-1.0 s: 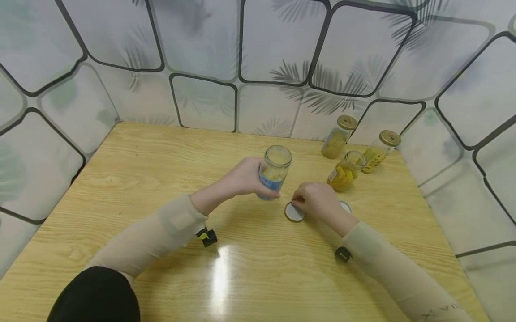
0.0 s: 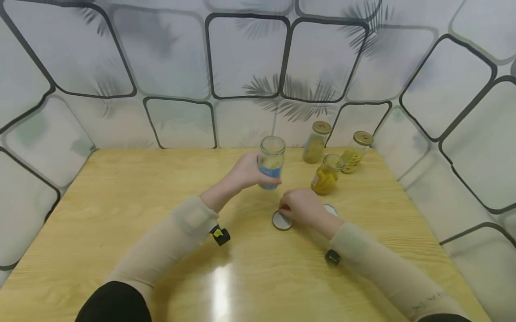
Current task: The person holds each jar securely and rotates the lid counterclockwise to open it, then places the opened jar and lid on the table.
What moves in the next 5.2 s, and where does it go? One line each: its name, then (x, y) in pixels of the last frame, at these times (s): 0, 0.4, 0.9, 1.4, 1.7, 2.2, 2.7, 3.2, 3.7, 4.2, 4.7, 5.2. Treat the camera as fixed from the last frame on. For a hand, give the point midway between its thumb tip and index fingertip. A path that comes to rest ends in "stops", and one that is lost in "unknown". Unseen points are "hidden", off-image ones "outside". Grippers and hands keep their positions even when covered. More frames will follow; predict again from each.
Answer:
glass jar with blue label: (271, 163) (271, 164) (273, 162) (276, 165) (277, 170) (278, 175) stops
left hand: (277, 174) (277, 173) (279, 171) (280, 174) (280, 178) (281, 183) stops
right hand: (280, 211) (280, 212) (280, 213) (279, 213) (279, 213) (279, 213) (280, 213) (280, 212) (280, 212) (281, 212) (293, 186) (330, 146)

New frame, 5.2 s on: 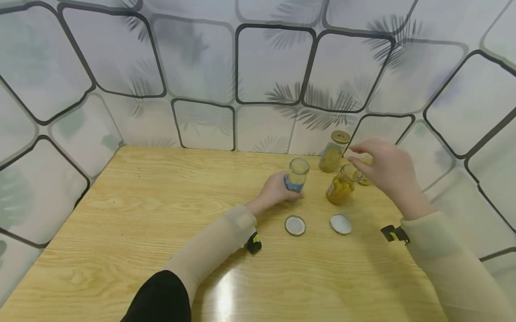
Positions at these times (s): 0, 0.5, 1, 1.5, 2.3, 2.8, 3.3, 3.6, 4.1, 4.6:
glass jar with yellow label: (365, 180) (365, 180) (365, 180) (365, 180) (372, 164) (372, 163) (373, 163) (372, 164) (372, 163) (382, 148)
gold jar lid with red print and white underside: (383, 150) (383, 150) (383, 150) (383, 150) (382, 150) (383, 150) (383, 151) (382, 151) (383, 151) (397, 134)
right hand: (349, 154) (382, 139) (389, 153) (375, 166) (367, 166) (366, 168) (366, 168) (366, 168) (366, 168) (372, 153)

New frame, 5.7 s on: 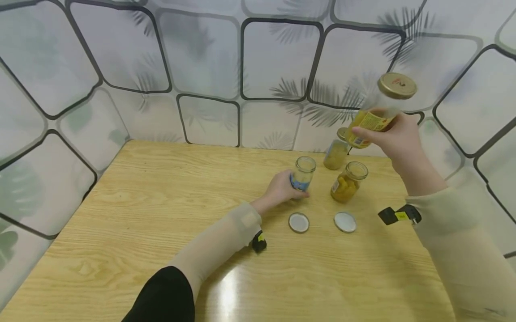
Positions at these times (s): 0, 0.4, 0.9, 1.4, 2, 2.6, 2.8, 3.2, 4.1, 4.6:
glass jar with yellow label: (378, 113) (350, 129) (325, 152) (309, 172) (309, 174) (304, 179) stops
gold jar lid with red print and white underside: (397, 86) (365, 99) (335, 126) (317, 150) (316, 154) (309, 161) (309, 163) (307, 166) (310, 163) (309, 162)
left hand: (304, 187) (305, 186) (305, 186) (299, 182) (274, 163) (293, 132) (312, 149) (313, 167) (313, 167) (311, 172)
right hand: (357, 121) (330, 138) (308, 165) (295, 185) (294, 188) (291, 194) (291, 194) (289, 190) stops

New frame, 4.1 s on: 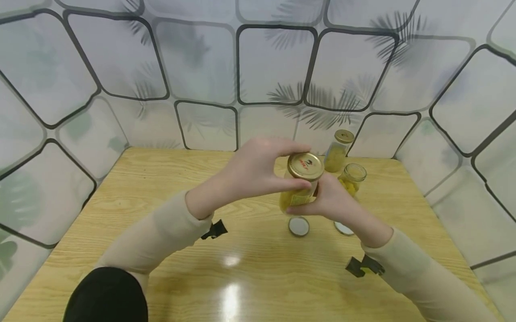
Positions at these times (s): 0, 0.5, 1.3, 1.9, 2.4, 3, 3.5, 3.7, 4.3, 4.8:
gold jar lid with red print and white underside: (306, 165) (304, 164) (305, 156) (293, 143) (271, 149) (257, 176) (253, 205) (252, 214) (249, 227) (249, 229)
left hand: (310, 170) (307, 174) (302, 160) (291, 139) (271, 135) (258, 165) (257, 196) (255, 206) (251, 220) (250, 222)

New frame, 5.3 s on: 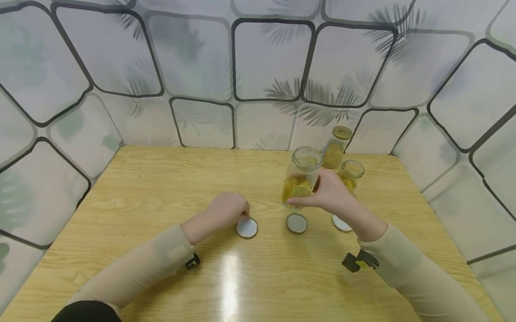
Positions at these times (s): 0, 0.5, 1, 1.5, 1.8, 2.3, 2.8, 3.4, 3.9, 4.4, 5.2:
glass jar with yellow label: (302, 177) (300, 174) (289, 156) (271, 159) (261, 169) (258, 177) (256, 179) (252, 175) stops
right hand: (289, 189) (288, 187) (278, 168) (260, 169) (253, 178) (252, 185) (250, 188) (247, 183) stops

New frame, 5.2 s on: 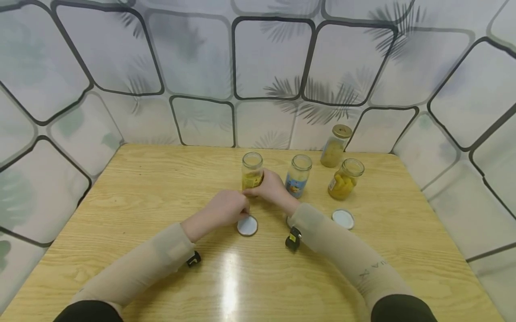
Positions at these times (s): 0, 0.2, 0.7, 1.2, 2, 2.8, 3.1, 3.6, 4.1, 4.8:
right hand: (247, 183) (246, 183) (247, 171) (247, 147) (311, 93) (368, 106) (365, 122) (343, 138) (334, 140) (341, 142)

